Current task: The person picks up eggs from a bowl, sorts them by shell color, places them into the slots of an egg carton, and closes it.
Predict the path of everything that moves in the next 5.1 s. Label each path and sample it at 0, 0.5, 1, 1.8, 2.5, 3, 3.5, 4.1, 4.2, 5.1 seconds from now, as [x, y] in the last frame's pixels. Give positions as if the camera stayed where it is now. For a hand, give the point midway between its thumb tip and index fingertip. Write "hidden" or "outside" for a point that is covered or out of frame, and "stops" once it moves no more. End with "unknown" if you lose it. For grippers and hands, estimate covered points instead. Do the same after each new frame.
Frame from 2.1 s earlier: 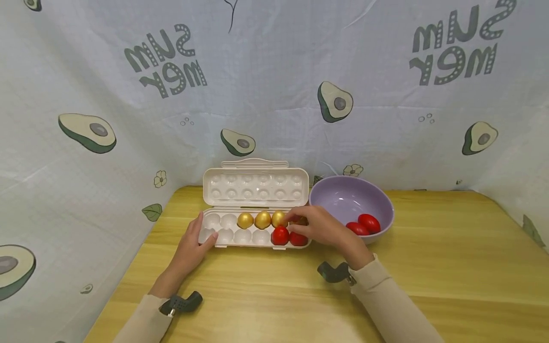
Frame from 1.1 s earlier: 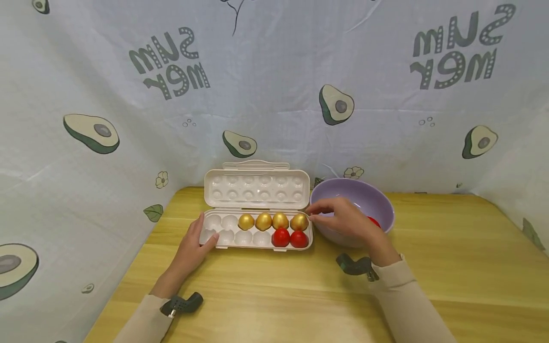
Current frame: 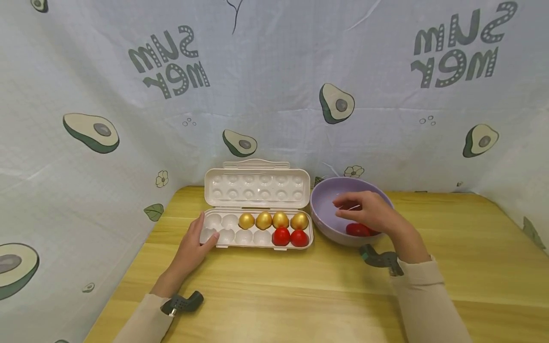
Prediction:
red egg: [358, 230] [358, 230] [358, 230] [354, 230] [351, 228] [351, 228] [350, 228] [349, 227] [348, 227] [340, 216]
right hand: [346, 211] [354, 215] [358, 221] [359, 227] [356, 231] [356, 233] [356, 234] [355, 233] [355, 233] [349, 219]

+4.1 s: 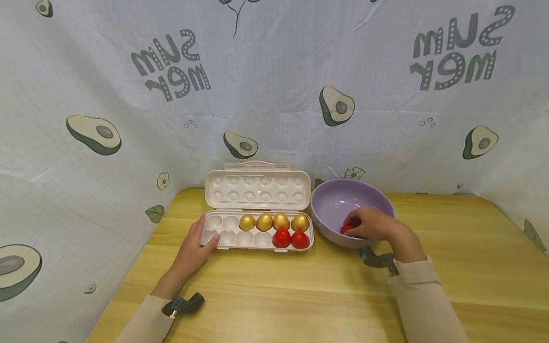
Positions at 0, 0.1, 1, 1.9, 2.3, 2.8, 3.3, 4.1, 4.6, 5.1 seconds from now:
red egg: [349, 229] [348, 228] [341, 218] [337, 209] [332, 207] [325, 209] [321, 207] [310, 206] [302, 209] [292, 215]
right hand: [356, 235] [355, 234] [349, 220] [343, 210] [339, 208] [332, 209] [328, 208] [321, 207] [311, 210] [300, 216]

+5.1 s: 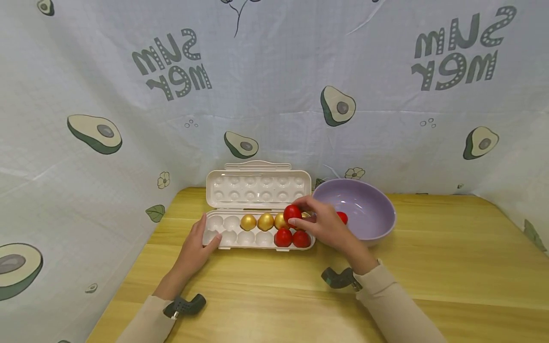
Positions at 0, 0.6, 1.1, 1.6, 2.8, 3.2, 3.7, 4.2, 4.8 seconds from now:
red egg: [293, 214] [285, 218] [279, 222] [273, 227] [269, 232] [268, 234] [267, 234] stops
right hand: [301, 216] [293, 219] [286, 224] [280, 228] [276, 234] stops

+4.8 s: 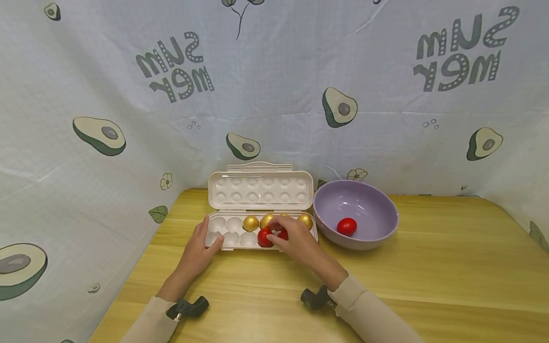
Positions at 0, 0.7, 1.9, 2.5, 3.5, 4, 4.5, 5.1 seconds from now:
right hand: [278, 233] [287, 223] [337, 198] [347, 201] [352, 212] [354, 215] [351, 218] [350, 222]

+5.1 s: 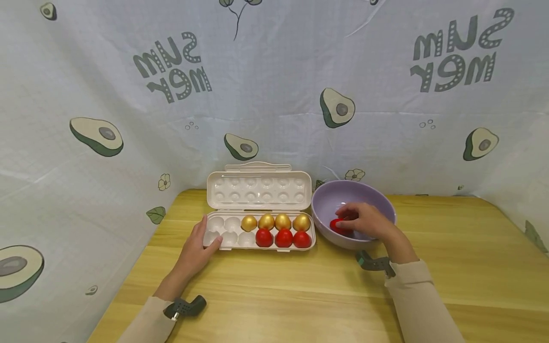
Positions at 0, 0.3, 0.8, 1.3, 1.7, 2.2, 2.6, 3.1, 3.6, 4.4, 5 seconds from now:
red egg: [341, 226] [340, 225] [340, 226] [340, 226] [340, 223] [340, 217] [339, 213] [336, 209] [327, 207] [310, 210] [286, 211]
right hand: [348, 222] [347, 225] [347, 229] [347, 228] [347, 226] [348, 219] [346, 214] [343, 210] [334, 209] [316, 213] [290, 212]

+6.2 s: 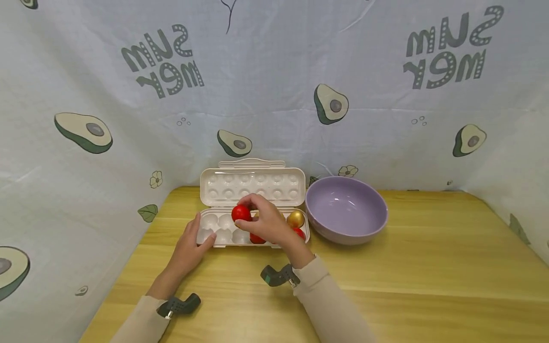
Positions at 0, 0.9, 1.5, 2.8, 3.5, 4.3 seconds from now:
red egg: [241, 214] [241, 222] [243, 224] [242, 231] stops
right hand: [246, 214] [247, 222] [249, 224] [248, 232] [250, 231] [268, 209]

